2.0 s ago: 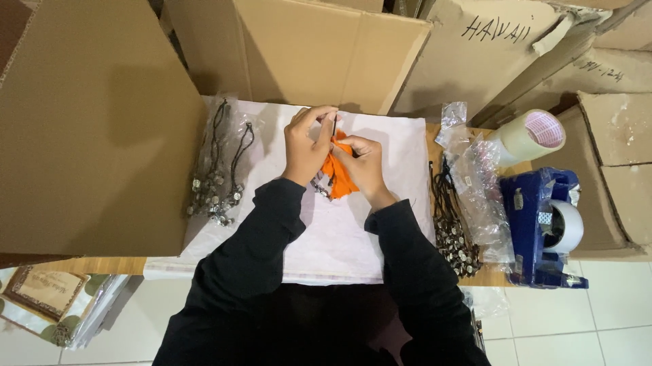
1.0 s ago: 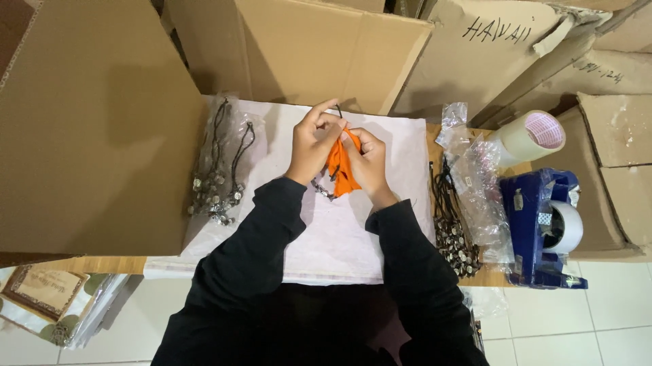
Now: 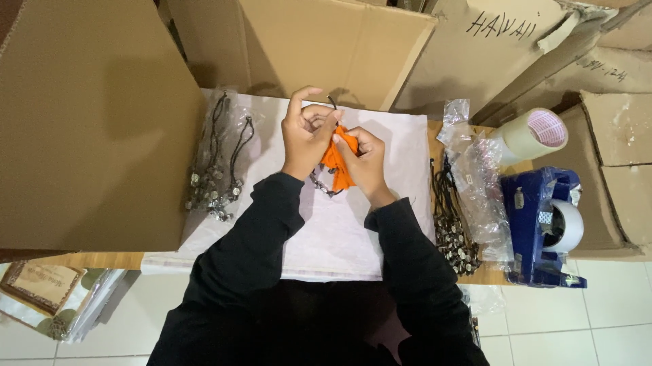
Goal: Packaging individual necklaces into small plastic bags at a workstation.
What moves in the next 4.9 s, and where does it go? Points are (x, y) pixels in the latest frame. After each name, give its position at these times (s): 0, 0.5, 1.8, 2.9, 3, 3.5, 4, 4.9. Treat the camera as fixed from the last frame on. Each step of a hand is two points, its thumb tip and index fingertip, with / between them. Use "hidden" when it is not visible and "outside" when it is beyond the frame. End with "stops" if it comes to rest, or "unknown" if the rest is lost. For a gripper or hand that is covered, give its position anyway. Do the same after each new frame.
black cord necklace with silver beads: (328, 168) (328, 169) (318, 153) (321, 167) (325, 167) (332, 160) stops
orange cloth: (340, 160) (333, 161) (340, 167) (335, 159) (336, 158) (362, 146) (341, 156) (347, 155)
left hand: (337, 115)/(320, 91) (330, 107)/(313, 88) (289, 91)/(263, 81) (324, 107)/(307, 88) (325, 106)/(307, 88) (340, 113)/(325, 91) (331, 106)/(314, 87) (332, 110)/(315, 92)
right hand: (336, 136)/(339, 145) (336, 135)/(327, 143) (319, 151)/(321, 171) (335, 135)/(329, 144) (338, 131)/(333, 146) (387, 115)/(373, 120) (345, 129)/(337, 139) (362, 122)/(352, 142)

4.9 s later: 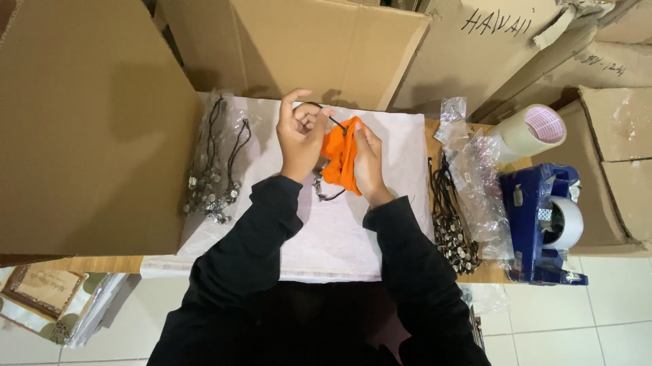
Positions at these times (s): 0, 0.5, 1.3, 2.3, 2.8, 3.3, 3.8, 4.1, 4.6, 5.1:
orange cloth: (342, 155) (336, 163) (335, 162) (335, 163) (334, 166) (332, 165) (335, 163) stops
left hand: (326, 110)/(309, 92) (327, 107)/(308, 91) (320, 105)/(300, 90) (325, 110)/(305, 91) (326, 111)/(305, 91) (318, 105)/(296, 89) (315, 103)/(295, 88) (321, 106)/(300, 89) (314, 102)/(293, 88) (320, 104)/(300, 88)
right hand: (356, 121)/(347, 141) (326, 136)/(325, 129) (334, 133)/(327, 128) (338, 135)/(329, 135) (328, 137)/(334, 141) (323, 143)/(331, 135) (328, 139)/(330, 123) (343, 129)/(339, 124) (336, 134)/(341, 124) (338, 133)/(345, 119)

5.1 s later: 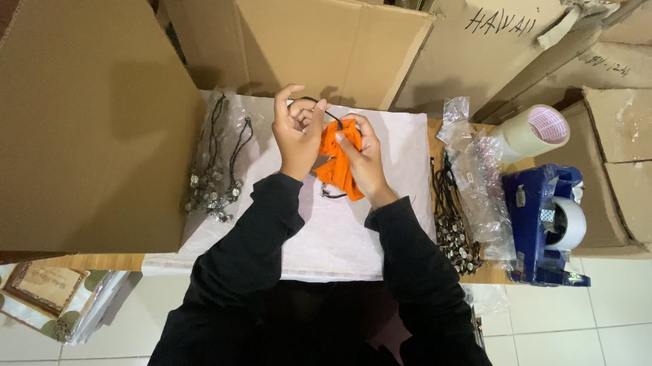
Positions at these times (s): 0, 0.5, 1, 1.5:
black cord necklace with silver beads: (329, 158) (324, 156) (328, 151) (337, 145)
left hand: (322, 104)/(302, 87) (314, 100)/(293, 84) (311, 98)/(292, 84) (310, 96)/(291, 83)
right hand: (339, 133)/(346, 118) (325, 141)/(325, 139) (334, 133)/(331, 143) (362, 123)/(349, 126)

